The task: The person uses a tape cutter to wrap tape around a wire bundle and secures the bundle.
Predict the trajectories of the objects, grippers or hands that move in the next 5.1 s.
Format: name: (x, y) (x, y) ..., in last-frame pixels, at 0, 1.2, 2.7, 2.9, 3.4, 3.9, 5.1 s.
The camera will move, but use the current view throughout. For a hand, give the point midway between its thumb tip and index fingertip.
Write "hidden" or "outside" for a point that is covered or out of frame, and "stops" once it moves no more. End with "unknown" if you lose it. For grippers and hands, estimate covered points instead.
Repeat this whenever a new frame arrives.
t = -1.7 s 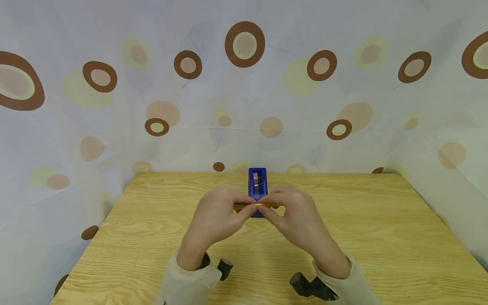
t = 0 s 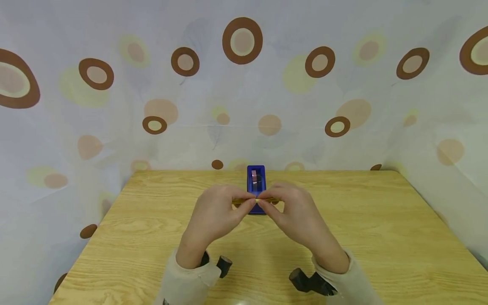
yellow wire bundle: (257, 201) (259, 200) (257, 200) (257, 200) (258, 199) (259, 200) (255, 219)
left hand: (262, 200) (263, 199) (255, 201) (253, 199) (251, 198) (251, 201) (249, 218)
right hand: (262, 200) (265, 200) (272, 200) (274, 201) (277, 198) (276, 200) (271, 217)

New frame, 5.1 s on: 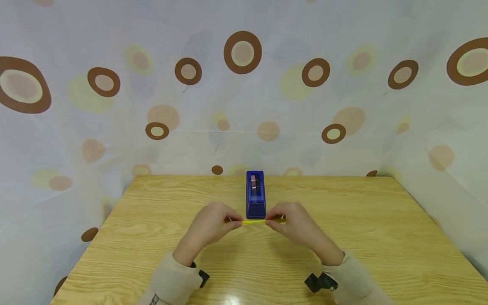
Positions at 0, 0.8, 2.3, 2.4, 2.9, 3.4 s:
yellow wire bundle: (254, 221) (253, 235) (252, 247) stops
left hand: (248, 221) (246, 231) (244, 243) (244, 243) (244, 241) (241, 231)
right hand: (270, 220) (270, 232) (270, 244) (270, 244) (272, 239) (273, 229)

